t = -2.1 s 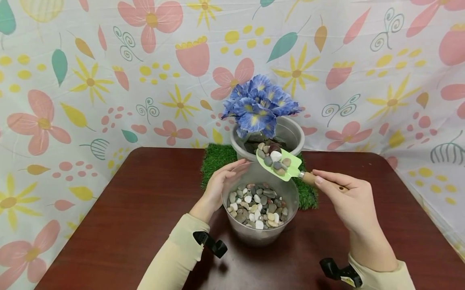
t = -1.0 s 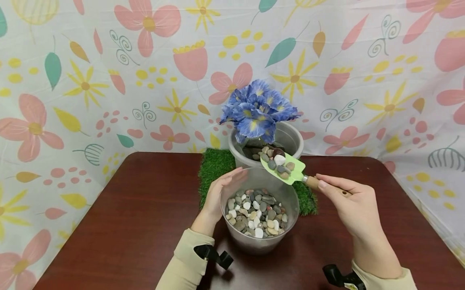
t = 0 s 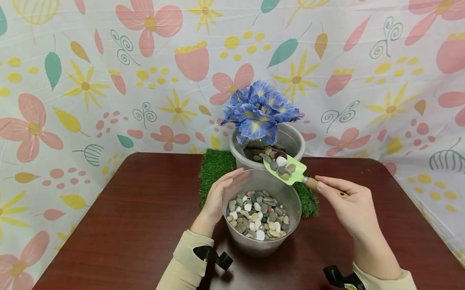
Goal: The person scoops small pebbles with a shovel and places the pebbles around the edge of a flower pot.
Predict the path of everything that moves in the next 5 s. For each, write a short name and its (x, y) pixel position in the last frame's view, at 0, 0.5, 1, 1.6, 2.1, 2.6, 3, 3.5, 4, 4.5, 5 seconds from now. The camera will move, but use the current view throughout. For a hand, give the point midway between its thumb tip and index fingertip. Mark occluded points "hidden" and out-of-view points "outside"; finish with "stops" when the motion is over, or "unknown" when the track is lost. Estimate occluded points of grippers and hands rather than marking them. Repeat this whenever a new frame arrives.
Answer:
green shovel with wooden handle: (298, 176) (297, 178) (295, 179) (293, 173) (304, 162) (308, 152) (300, 143) (291, 137) (302, 133) (310, 132) (308, 132)
scoop of mixed small pebbles: (279, 165) (279, 165) (277, 166) (275, 162) (286, 153) (291, 142) (284, 138) hidden hidden hidden hidden
right hand: (324, 180) (320, 186) (319, 188) (318, 181) (329, 171) (333, 158) (322, 147) (308, 137) (322, 133) (330, 135) (328, 138)

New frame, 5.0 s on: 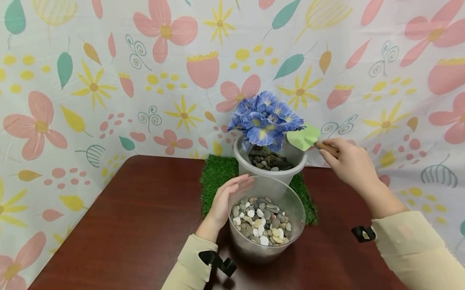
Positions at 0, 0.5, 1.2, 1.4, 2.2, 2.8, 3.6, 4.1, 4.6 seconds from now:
green shovel with wooden handle: (311, 141) (307, 151) (312, 156) (313, 156) (311, 160) (305, 163) (295, 175) (292, 185) (291, 190)
right hand: (330, 147) (328, 158) (333, 167) (335, 168) (333, 173) (330, 176) (324, 186) (322, 194) (320, 197)

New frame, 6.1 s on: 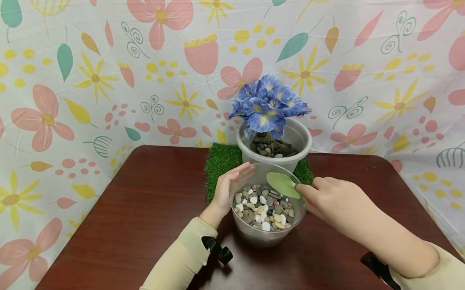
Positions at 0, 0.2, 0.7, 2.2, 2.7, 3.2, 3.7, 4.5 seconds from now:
green shovel with wooden handle: (293, 188) (294, 192) (294, 193) (271, 204) (265, 204) (267, 205) (269, 203) (275, 208)
right hand: (310, 191) (309, 195) (311, 200) (292, 204) (282, 209) (283, 212) (289, 209) (296, 214)

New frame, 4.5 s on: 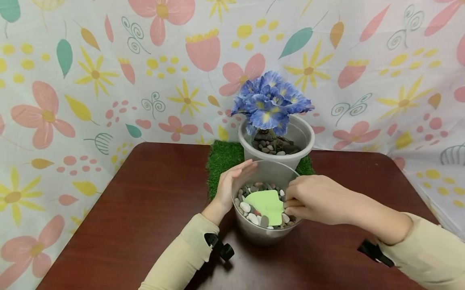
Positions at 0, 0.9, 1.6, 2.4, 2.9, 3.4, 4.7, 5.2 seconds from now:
green shovel with wooden handle: (278, 206) (276, 209) (278, 206) (276, 202) (277, 197) (277, 192) (288, 183) (288, 181)
scoop of mixed small pebbles: hidden hidden (250, 207) (248, 198) (249, 193) (250, 186) (262, 175) (263, 172)
right hand: (300, 213) (298, 213) (296, 209) (294, 206) (295, 201) (296, 196) (308, 189) (307, 186)

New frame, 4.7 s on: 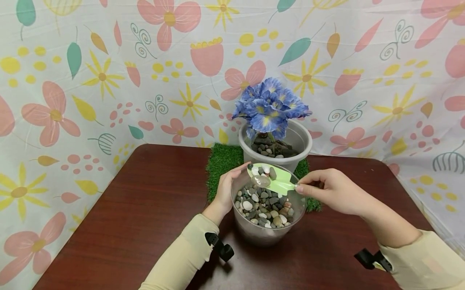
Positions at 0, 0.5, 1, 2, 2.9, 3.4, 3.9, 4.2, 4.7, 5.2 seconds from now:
green shovel with wooden handle: (286, 184) (286, 182) (287, 180) (289, 178) (289, 170) (286, 161) (282, 151) (280, 148) stops
scoop of mixed small pebbles: (262, 176) (262, 173) (264, 172) (266, 168) (267, 160) (265, 152) (262, 145) (260, 142) hidden hidden
right hand: (305, 190) (304, 187) (305, 187) (308, 185) (306, 176) (302, 166) (301, 159) (298, 155) stops

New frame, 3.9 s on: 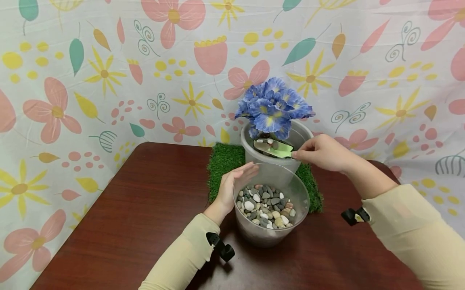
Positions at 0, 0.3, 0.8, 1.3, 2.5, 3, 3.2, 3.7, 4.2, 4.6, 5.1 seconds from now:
green shovel with wooden handle: (286, 151) (283, 148) (278, 149) (280, 146) (290, 154) (293, 158) (294, 158) (295, 161) (294, 164) (292, 167) (290, 169)
right hand: (304, 160) (301, 156) (295, 155) (298, 154) (304, 162) (307, 166) (309, 167) (310, 170) (310, 173) (308, 175) (306, 177)

